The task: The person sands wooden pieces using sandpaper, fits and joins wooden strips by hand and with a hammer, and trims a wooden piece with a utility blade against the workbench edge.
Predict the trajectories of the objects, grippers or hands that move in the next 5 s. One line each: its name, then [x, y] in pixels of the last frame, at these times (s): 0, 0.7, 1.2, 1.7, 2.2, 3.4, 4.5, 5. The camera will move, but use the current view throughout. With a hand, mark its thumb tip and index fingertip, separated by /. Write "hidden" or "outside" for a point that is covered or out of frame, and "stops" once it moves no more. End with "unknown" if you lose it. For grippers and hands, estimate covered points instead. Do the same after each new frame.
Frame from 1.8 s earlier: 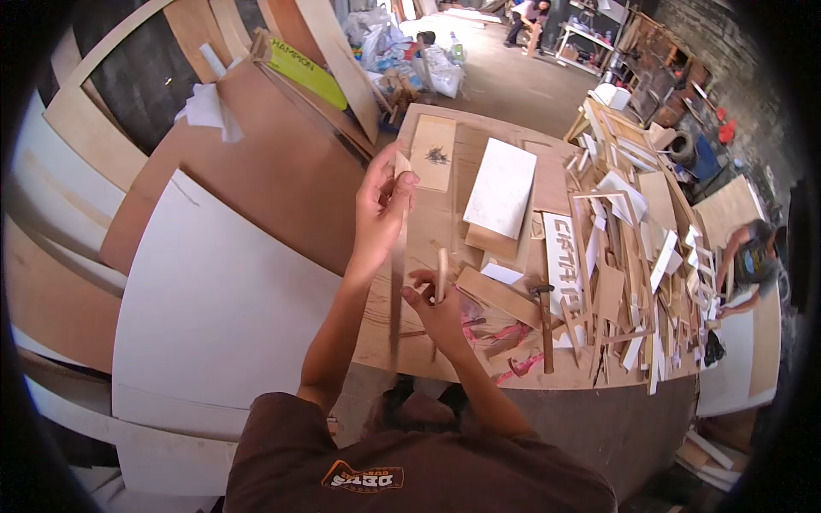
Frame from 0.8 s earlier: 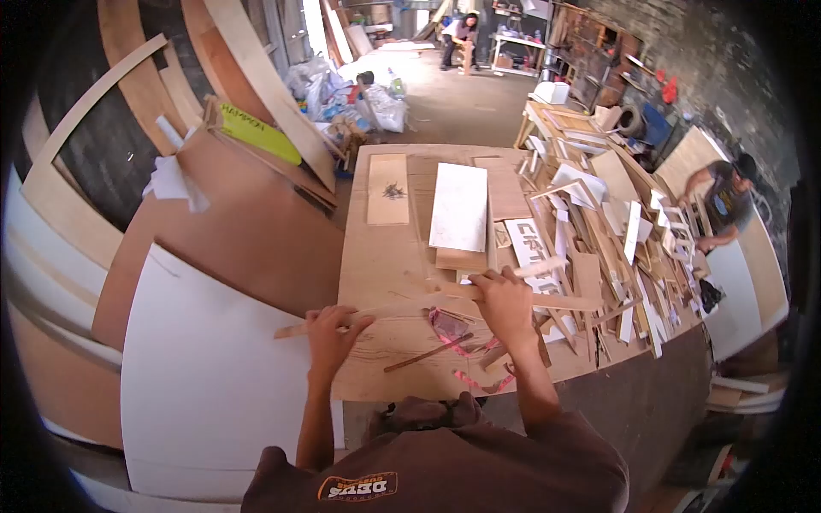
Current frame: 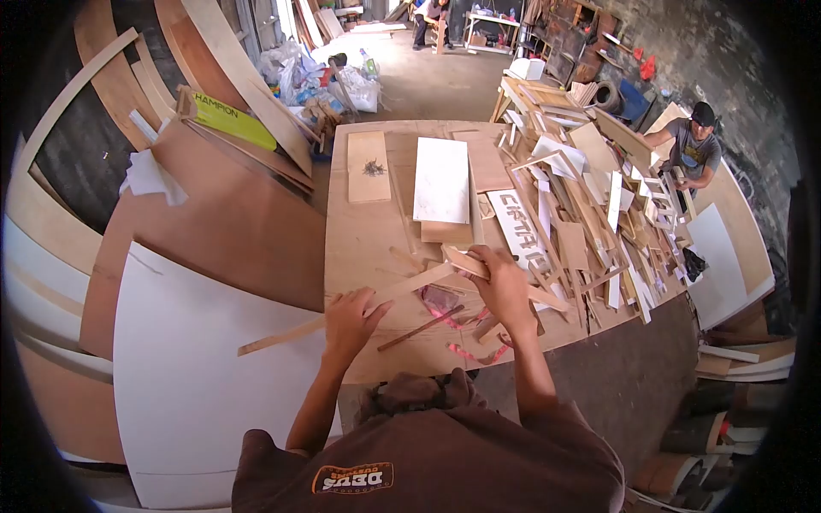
long wooden strip: [359, 305] [396, 331] [445, 318] [494, 297] [507, 279] [489, 281] [496, 287] [481, 287]
short wooden strip: [467, 263] [478, 282] [527, 274] [548, 260] [520, 273] [492, 282] [518, 257] [518, 257]
hammer with wooden handle: [529, 314] [529, 314] [529, 314] [529, 314] [529, 314] [529, 314] [553, 241] [540, 242]
left hand: [389, 303]/[372, 297] [445, 318]/[431, 312] [489, 304]/[486, 283] [519, 281]/[510, 280] [518, 278]/[508, 282] [491, 281]/[486, 287] [501, 286]/[494, 276] [487, 284]/[478, 274]
right hand: [468, 274]/[473, 249] [445, 303]/[453, 290] [511, 289]/[513, 276] [544, 262]/[541, 260] [524, 273]/[522, 271] [511, 305]/[515, 285] [509, 298]/[515, 278] [515, 289]/[518, 273]

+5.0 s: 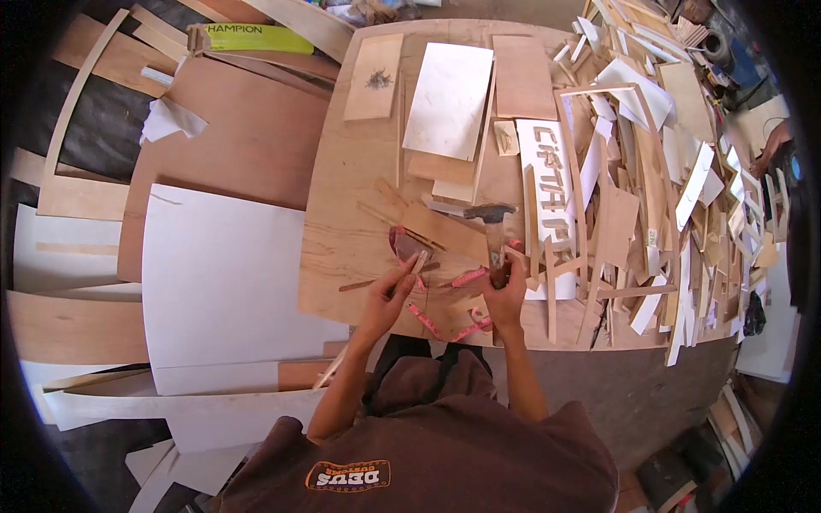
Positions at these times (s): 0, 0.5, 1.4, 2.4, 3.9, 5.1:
long wooden strip: [408, 276] [312, 271] [266, 252] [291, 267] [393, 280] [375, 266]
hammer with wooden handle: [495, 248] [388, 268] [296, 269] [317, 291] [495, 290] [508, 262]
left hand: [414, 276]/[416, 255] [325, 258]/[328, 241] [271, 256]/[282, 235] [292, 270]/[306, 255] [401, 276]/[397, 288] [384, 269]/[385, 247]
right hand: [486, 277]/[500, 255] [377, 274]/[384, 262] [296, 274]/[305, 257] [311, 289]/[323, 275] [486, 297]/[505, 281] [393, 265]/[401, 267]

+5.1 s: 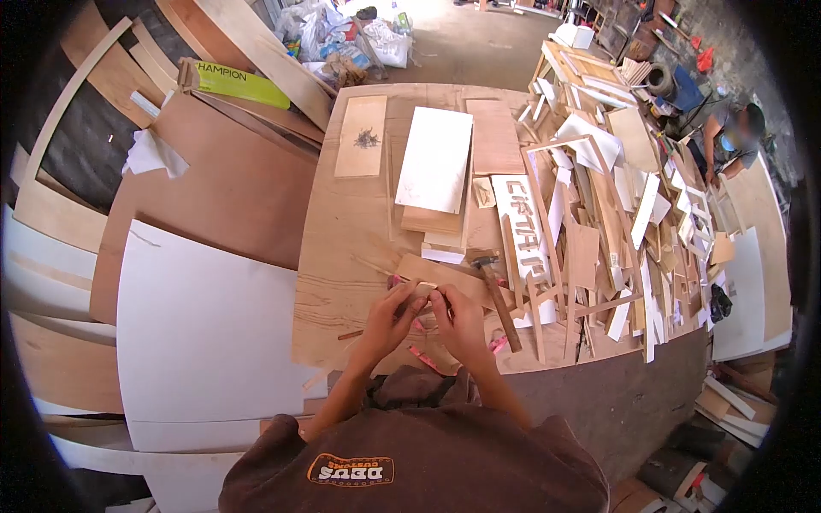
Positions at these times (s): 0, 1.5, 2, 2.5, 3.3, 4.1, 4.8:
long wooden strip: [413, 298] [430, 298] [485, 280] [397, 284] [246, 310] [275, 265] [335, 202]
short wooden strip: [511, 260] [511, 260] [514, 248] [430, 241] [302, 289] [343, 255] [363, 222]
left hand: [420, 300]/[418, 282] [443, 301]/[439, 303] [496, 279]/[489, 278] [408, 275]/[403, 287] [248, 309]/[256, 312] [280, 263]/[282, 271] [343, 200]/[338, 209]
right hand: [434, 293]/[437, 295] [506, 298]/[509, 293] [506, 287]/[509, 282] [441, 291]/[443, 286] [300, 324]/[305, 322] [335, 294]/[338, 290] [362, 243]/[365, 242]

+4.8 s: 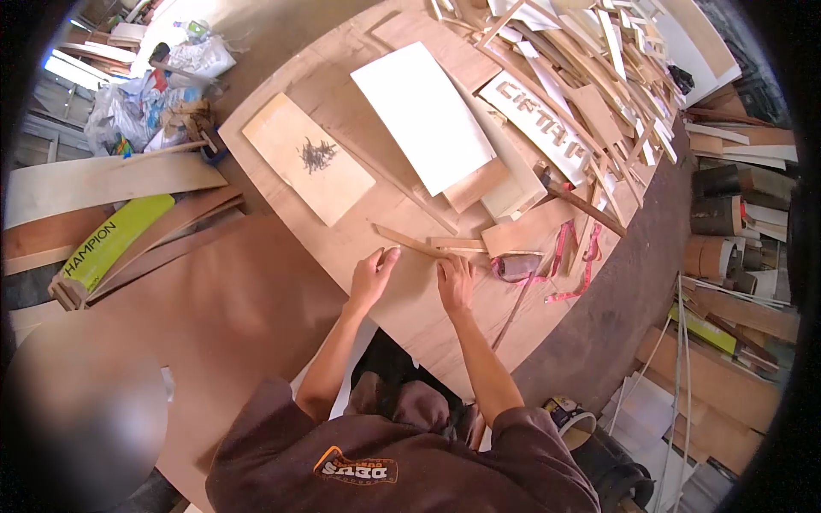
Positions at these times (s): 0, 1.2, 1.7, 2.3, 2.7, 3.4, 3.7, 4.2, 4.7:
long wooden strip: [384, 258] [266, 198] [263, 189] [222, 232] [331, 260] [376, 319] [436, 301] [503, 335] [521, 367]
left hand: [397, 249]/[389, 260] [268, 191]/[278, 195] [267, 181]/[279, 183] [319, 205]/[317, 215] [423, 292]/[436, 269] [469, 340]/[477, 319] [480, 323]/[484, 305] [477, 328]/[485, 311] [463, 319]/[471, 298]
right hand: [439, 264]/[441, 260] [322, 182]/[329, 181] [323, 191]/[330, 186] [323, 216]/[327, 198] [435, 287]/[441, 278] [485, 330]/[481, 325] [545, 344]/[560, 337] [535, 354]/[537, 353] [484, 331]/[490, 328]

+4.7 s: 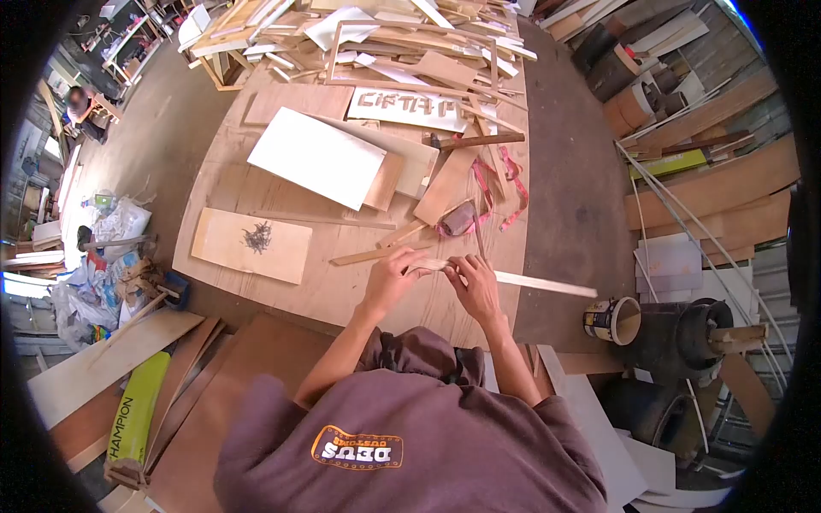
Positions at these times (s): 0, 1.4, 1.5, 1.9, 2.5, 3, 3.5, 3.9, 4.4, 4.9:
long wooden strip: [500, 277] [540, 280] [543, 280] [540, 274] [532, 265] [530, 272] [614, 265] [571, 243] [584, 251] [621, 306]
short wooden strip: [366, 256] [366, 256] [376, 258] [374, 270] [413, 232] [459, 248] [505, 253] [464, 195] [459, 226] [444, 213]
left hand: [429, 271]/[423, 253] [423, 258]/[422, 244] [423, 256]/[423, 242] [417, 265]/[417, 255] [427, 235]/[427, 210] [469, 259]/[475, 230] [501, 285]/[501, 275] [536, 227]/[520, 215] [573, 256]/[562, 243] [557, 251]/[546, 242]
right hand: [451, 270]/[455, 266] [470, 270]/[467, 254] [471, 268]/[467, 253] [466, 271]/[468, 259] [471, 237]/[476, 222] [492, 235]/[494, 230] [587, 211]/[588, 205] [575, 249]/[571, 241] [581, 259]/[572, 252] [576, 273]/[572, 251]

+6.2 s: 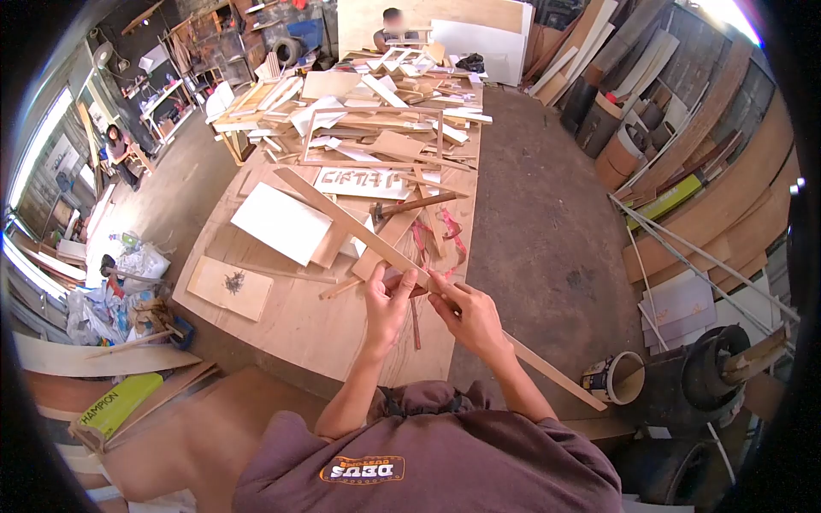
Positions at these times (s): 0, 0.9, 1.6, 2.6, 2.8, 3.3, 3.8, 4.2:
long wooden strip: [516, 346] [515, 354] [516, 354] [509, 362] [507, 364] [473, 352] stops
short wooden strip: [353, 227] [376, 210] [376, 212] [371, 212] [372, 215] [376, 203] stops
left hand: [413, 270]/[407, 259] [433, 265]/[430, 259] [434, 270]/[434, 265] [427, 276]/[431, 272] [417, 269]/[421, 267] [415, 262]/[417, 255] [419, 260]/[423, 257] [419, 261]/[424, 263]
right hand: [435, 300]/[432, 271] [440, 292]/[448, 267] [444, 295]/[453, 273] [437, 300]/[445, 275] [436, 300]/[439, 271] [437, 291]/[432, 265] [441, 291]/[437, 276] [441, 293]/[438, 278]

